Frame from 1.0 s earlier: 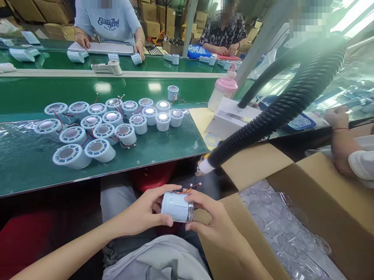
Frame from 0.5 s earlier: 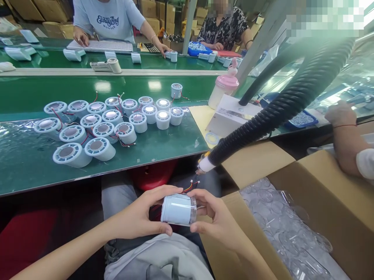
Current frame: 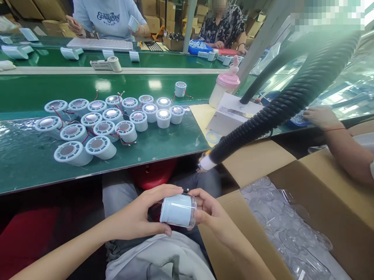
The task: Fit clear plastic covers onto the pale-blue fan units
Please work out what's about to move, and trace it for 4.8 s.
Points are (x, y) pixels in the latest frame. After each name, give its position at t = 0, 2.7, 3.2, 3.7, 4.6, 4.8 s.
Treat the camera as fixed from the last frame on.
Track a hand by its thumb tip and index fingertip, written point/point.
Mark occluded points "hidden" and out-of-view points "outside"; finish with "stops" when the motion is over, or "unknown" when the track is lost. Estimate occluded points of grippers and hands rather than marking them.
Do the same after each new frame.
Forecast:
pale-blue fan unit: (176, 211) outside outside hidden hidden hidden
clear plastic cover: (185, 212) outside outside hidden hidden hidden
pale-blue fan unit: (126, 131) (129, 115) (122, 130) (159, 178) (161, 206) (165, 204)
clear plastic cover: hidden hidden hidden (198, 202) (188, 207) (182, 207)
left hand: (171, 235)/(181, 191) (139, 113)/(132, 109) (134, 137)/(124, 133) (154, 178)/(168, 172) (163, 203)/(171, 195) (168, 205)/(177, 204)

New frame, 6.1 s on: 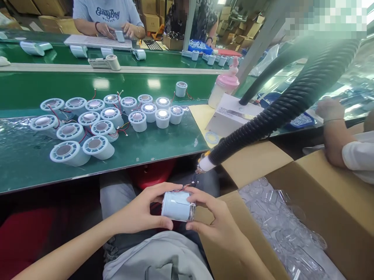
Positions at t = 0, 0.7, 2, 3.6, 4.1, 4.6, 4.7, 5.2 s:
pale-blue fan unit: (176, 206) (177, 211) (178, 211) hidden outside hidden hidden hidden
clear plastic cover: (185, 208) (186, 212) (187, 213) hidden outside hidden hidden hidden
pale-blue fan unit: (138, 121) (138, 121) (138, 121) (138, 121) (137, 124) (158, 166) (159, 185) (170, 197)
left hand: (173, 224)/(182, 187) (170, 231)/(183, 192) (173, 228)/(185, 194) (155, 76)/(151, 75) (145, 128)/(137, 125) (161, 166)/(160, 156) (161, 173)/(165, 173) (178, 207)/(178, 189)
right hand: (186, 225)/(187, 200) (190, 221)/(187, 198) (196, 189)/(177, 224) unknown

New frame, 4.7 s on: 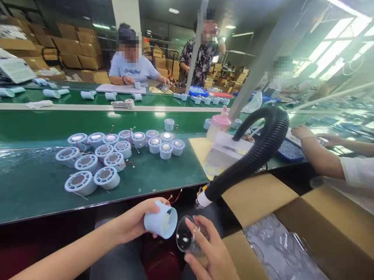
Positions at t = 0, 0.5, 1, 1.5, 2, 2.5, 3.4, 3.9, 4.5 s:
pale-blue fan unit: (161, 219) (171, 235) (176, 237) (177, 243) (184, 229) (191, 208) (179, 256) (179, 258) (178, 261)
clear plastic cover: (191, 236) (189, 243) (187, 241) (186, 246) (191, 234) (197, 213) (189, 261) (190, 263) (189, 265)
left hand: (164, 206)/(168, 206) (179, 248)/(180, 226) (177, 258)/(183, 220) (175, 273)/(184, 224) (182, 246)/(186, 208) (195, 204)/(191, 199) outside/(188, 233) outside/(187, 237) outside/(187, 237)
right hand: (188, 257)/(185, 222) (183, 244)/(185, 252) (191, 241)/(189, 241) (188, 269)/(188, 235) (194, 250)/(196, 224) (203, 216)/(201, 208) outside/(194, 243) (200, 271)/(193, 243) (198, 236)/(189, 256)

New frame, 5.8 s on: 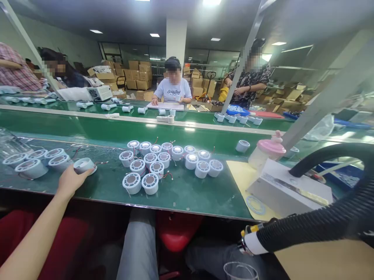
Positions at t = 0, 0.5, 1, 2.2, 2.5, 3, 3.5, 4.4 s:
pale-blue fan unit: (157, 169) (161, 169) (190, 223) (219, 272) outside outside outside outside

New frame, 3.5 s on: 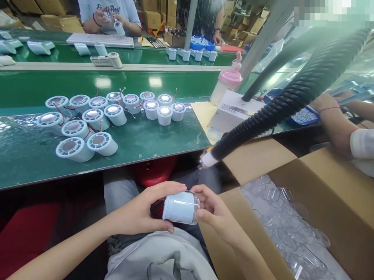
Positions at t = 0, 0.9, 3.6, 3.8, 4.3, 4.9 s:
pale-blue fan unit: (179, 208) (180, 207) outside stops
clear plastic cover: (188, 208) (190, 208) outside stops
pale-blue fan unit: (74, 149) (74, 149) (145, 177) (133, 165) (118, 195) (103, 171)
clear plastic cover: hidden hidden (181, 198) (177, 196) (169, 199) (122, 166)
left hand: (172, 232)/(185, 188) (174, 227)/(187, 192) (144, 160)/(152, 168) (139, 147)/(148, 150) (123, 175)/(133, 171) (104, 160)/(112, 164)
right hand: (195, 210)/(190, 195) (196, 185)/(189, 229) (181, 214)/(174, 190) (178, 208)/(167, 185) (170, 213)/(159, 190) (121, 158)/(116, 153)

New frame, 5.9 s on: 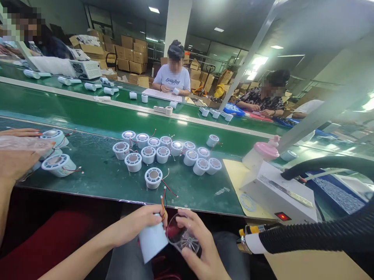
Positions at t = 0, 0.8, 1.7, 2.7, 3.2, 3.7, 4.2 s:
pale-blue fan unit: (153, 238) outside outside outside outside outside outside
clear plastic cover: (183, 236) outside outside outside outside outside outside
left hand: (165, 216)/(165, 226) outside/(218, 273) outside/(228, 273) outside outside outside outside/(233, 271)
right hand: (181, 247)/(175, 219) outside outside outside outside (247, 278)/outside outside

